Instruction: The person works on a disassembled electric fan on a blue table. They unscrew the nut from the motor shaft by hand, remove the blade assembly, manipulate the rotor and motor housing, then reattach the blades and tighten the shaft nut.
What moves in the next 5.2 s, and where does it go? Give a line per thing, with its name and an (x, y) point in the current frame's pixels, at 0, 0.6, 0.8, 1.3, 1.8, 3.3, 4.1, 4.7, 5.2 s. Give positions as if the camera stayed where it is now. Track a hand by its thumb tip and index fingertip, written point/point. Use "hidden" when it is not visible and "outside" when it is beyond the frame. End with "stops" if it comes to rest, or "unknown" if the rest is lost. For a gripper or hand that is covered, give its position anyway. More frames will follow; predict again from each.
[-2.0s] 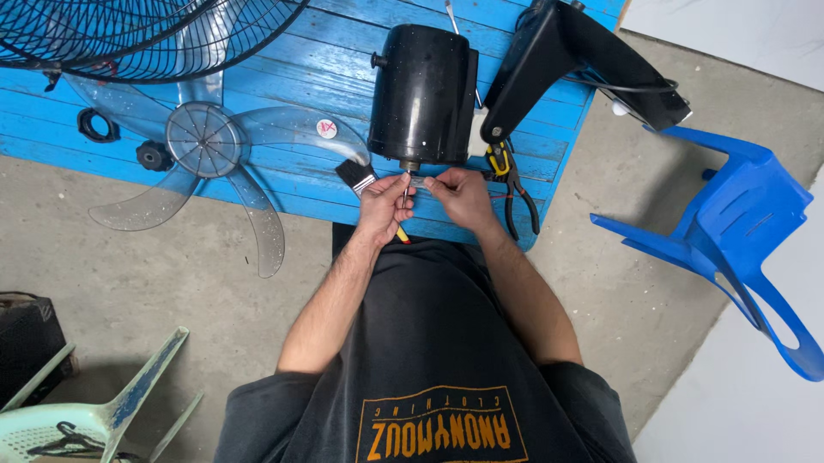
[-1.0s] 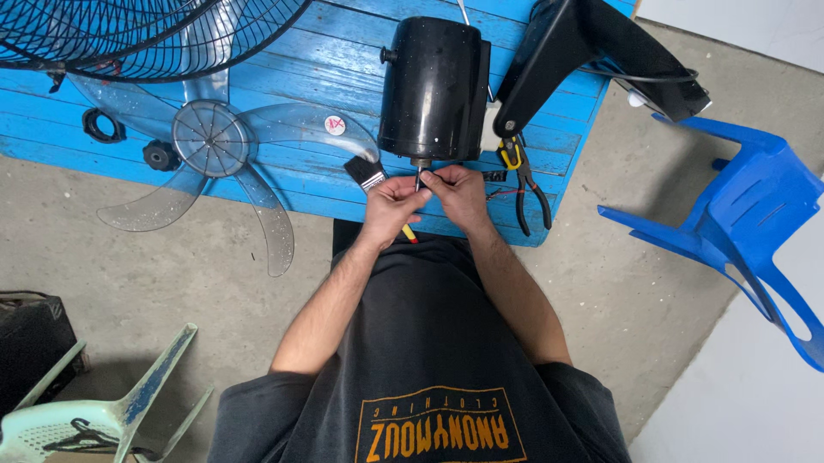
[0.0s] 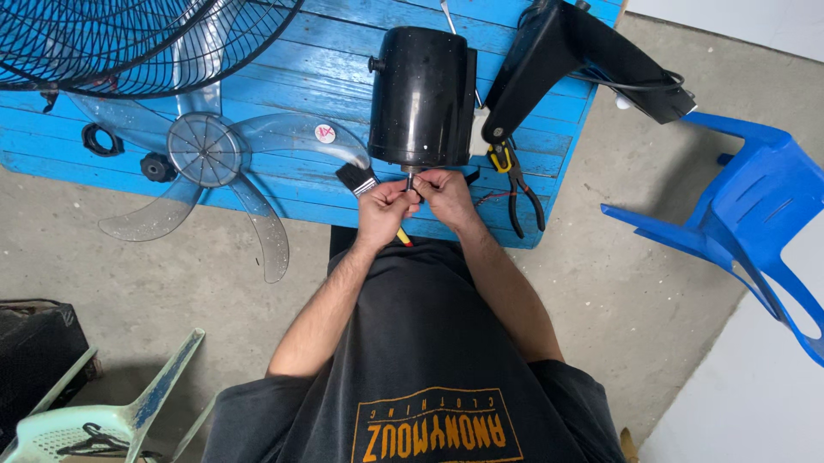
black rubber strip: (413, 183) (413, 186) (413, 190) (419, 192) (416, 193) (417, 189) (396, 183) (427, 205) (440, 197)
left hand: (420, 179)/(420, 170) (415, 173)/(421, 172) (418, 191)/(417, 173) (418, 192)/(420, 182) (418, 173)/(425, 180) (412, 190)/(421, 196) (397, 177)/(372, 167) (453, 245)/(454, 240) (415, 182)/(424, 176)
right hand: (399, 166)/(394, 169) (407, 165)/(421, 167) (406, 169)/(418, 174) (416, 182)/(414, 181) (413, 186)/(416, 191) (410, 182)/(402, 179) (402, 194)/(402, 179) (419, 199)/(419, 182) (444, 192)/(446, 177)

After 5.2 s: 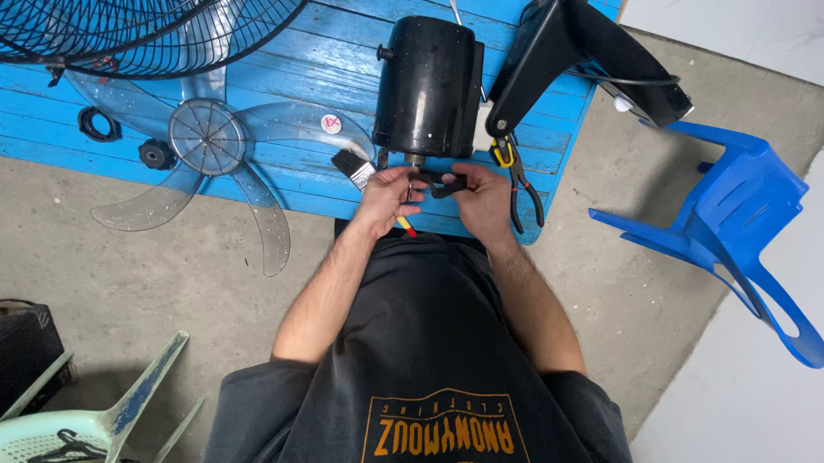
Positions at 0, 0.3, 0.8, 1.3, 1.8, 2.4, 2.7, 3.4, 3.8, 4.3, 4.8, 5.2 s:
black rubber strip: (440, 183) (449, 185) (465, 177) (426, 175) (438, 180) (435, 178) (439, 177) (430, 181) (390, 170) (474, 204) (424, 175) (416, 175)
left hand: (416, 166)/(425, 161) (421, 156)/(422, 160) (425, 164)/(427, 164) (427, 185)/(427, 169) (430, 183)/(429, 176) (422, 179)/(427, 175) (412, 178)/(427, 177) (404, 156)/(427, 152) (397, 165)/(368, 148) (452, 253)/(458, 233) (432, 174)/(432, 165) (425, 171)/(422, 162)
right hand: (444, 178)/(447, 163) (459, 175)/(460, 175) (507, 177)/(504, 168) (432, 175)/(428, 166) (418, 176)/(420, 172) (412, 164)/(417, 160) (408, 161)/(422, 161) (407, 170)/(421, 152) (439, 188)/(442, 180) (431, 187)/(429, 186) (432, 176)/(444, 180) (410, 157)/(414, 160)

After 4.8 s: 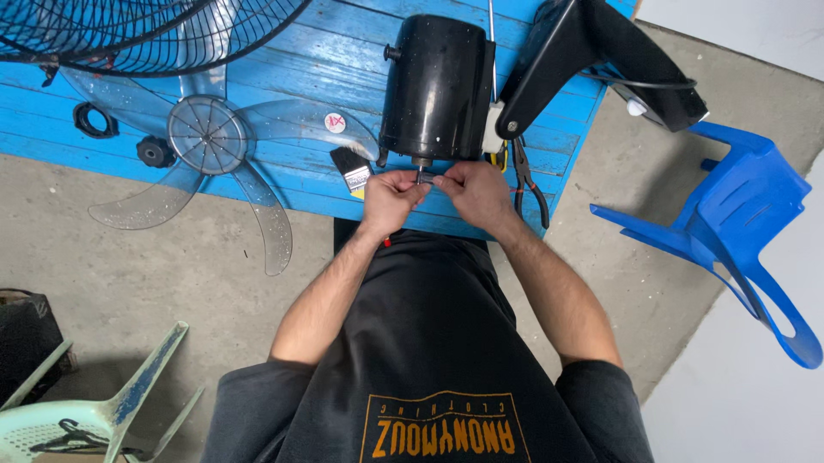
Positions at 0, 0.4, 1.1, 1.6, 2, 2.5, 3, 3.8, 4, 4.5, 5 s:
black rubber strip: (427, 179) (420, 179) (421, 177) (415, 172) (389, 172) (442, 195) (438, 177) (437, 174) (436, 175) (414, 172) (412, 171)
black fan motor housing with shaft: (435, 87) (431, 87) (430, 88) (432, 88) (431, 85) (431, 85) (426, 82) (415, 82) (412, 79) (422, 72) (422, 76)
left hand: (436, 179)/(436, 169) (429, 176)/(426, 167) (420, 169)/(431, 170) (402, 160)/(396, 154) (403, 170)/(368, 143) (425, 224)/(428, 219) (428, 157)/(428, 159) (412, 163)/(412, 162) (413, 160)/(414, 161) (427, 177)/(423, 160) (418, 171)/(417, 155)
right hand: (435, 180)/(447, 184) (415, 162)/(418, 164) (412, 161)/(412, 161) (419, 162)/(414, 156) (419, 176)/(419, 171) (443, 192)/(440, 186) (459, 185)/(459, 181) (590, 221)/(595, 198) (458, 218)/(450, 200) (415, 168)/(419, 175) (409, 159)/(415, 160)

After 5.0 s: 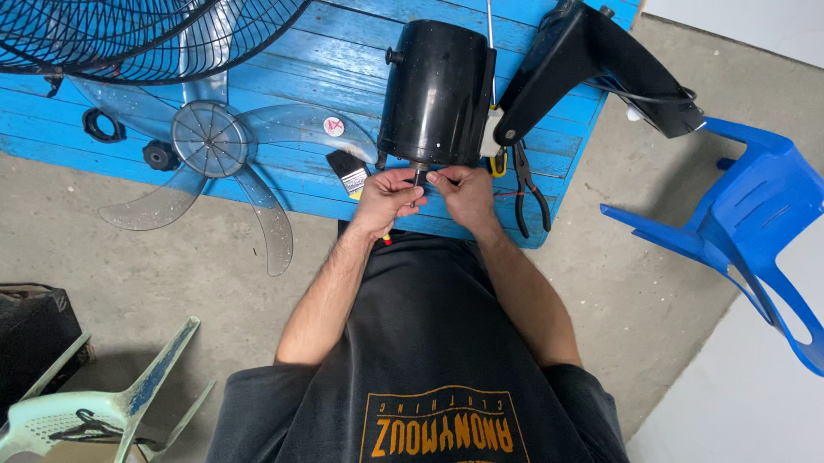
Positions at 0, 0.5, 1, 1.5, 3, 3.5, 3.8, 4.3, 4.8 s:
black rubber strip: (424, 179) (420, 178) (425, 186) (419, 176) (430, 181) (430, 181) (432, 191) (401, 181) (406, 196)
left hand: (429, 180)/(428, 164) (424, 169)/(419, 172) (418, 171)/(419, 174) (407, 173)/(412, 174) (408, 170)/(412, 150) (416, 177)/(420, 161) (418, 176)/(414, 170) (392, 187)/(382, 187) (408, 210)/(396, 215)
right hand: (421, 168)/(426, 168) (412, 169)/(414, 174) (431, 180)/(433, 186) (398, 166)/(409, 165) (420, 174)/(446, 170) (407, 175)/(435, 163) (452, 169)/(460, 168) (401, 187)/(395, 183) (394, 193)/(395, 188)

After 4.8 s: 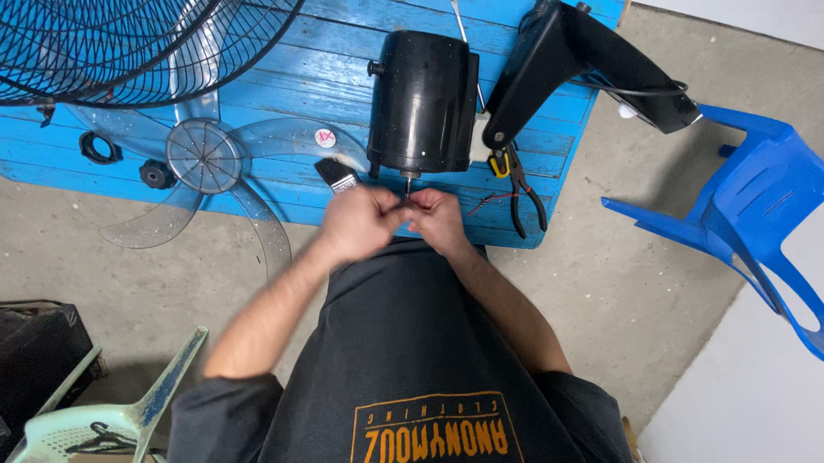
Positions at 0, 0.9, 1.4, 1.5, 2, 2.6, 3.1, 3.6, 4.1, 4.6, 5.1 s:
black rubber strip: (406, 201) (432, 180) (437, 182) (435, 184) (423, 190) (420, 197) (421, 199) (415, 203) (414, 205) (422, 203) (415, 205)
left hand: (408, 215)/(396, 220) (428, 183)/(413, 168) (429, 181)/(429, 170) (435, 184)/(425, 173) (432, 193)/(420, 177) (426, 194)/(423, 184) (424, 191)/(426, 183) (424, 208)/(409, 177) (422, 206)/(416, 190) (420, 198)/(418, 194) (420, 200)/(416, 180)
right hand: (393, 198)/(394, 194) (438, 176)/(447, 191) (415, 174)/(431, 183) (415, 174)/(429, 183) (404, 178)/(413, 188) (411, 186)/(409, 192) (414, 182)/(414, 186) (400, 178)/(397, 178) (400, 179)/(393, 196) (423, 201)/(427, 208) (399, 188)/(396, 187)

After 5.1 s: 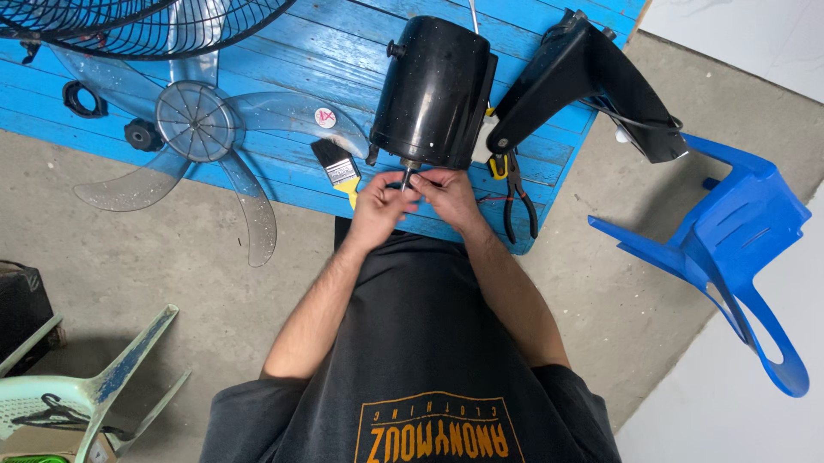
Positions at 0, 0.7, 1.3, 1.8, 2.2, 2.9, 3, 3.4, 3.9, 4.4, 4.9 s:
black rubber strip: (409, 183) (415, 180) (414, 183) (410, 182) (405, 184) (407, 180) (418, 182) (418, 178) (427, 165) (414, 168) (397, 164)
black fan motor housing with shaft: (431, 93) (430, 93) (430, 91) (427, 92) (427, 89) (429, 87) (428, 87) (431, 83) (435, 74) (429, 81) (434, 93)
left hand: (415, 179)/(412, 160) (415, 183)/(409, 167) (416, 181)/(412, 165) (416, 176)/(423, 165) (418, 187)/(411, 157) (415, 184)/(408, 167) (412, 180)/(406, 161) (411, 178)/(406, 164) (421, 158)/(419, 158) (420, 159)/(432, 169) (410, 158)/(416, 167)
right hand: (397, 164)/(393, 165) (413, 168)/(415, 169) (401, 156)/(397, 166) (399, 158)/(395, 163) (394, 155)/(392, 151) (403, 160)/(399, 162) (415, 162)/(412, 171) (410, 172)/(418, 190) (430, 164)/(441, 175) (392, 143)/(392, 150) (399, 144)/(401, 149)

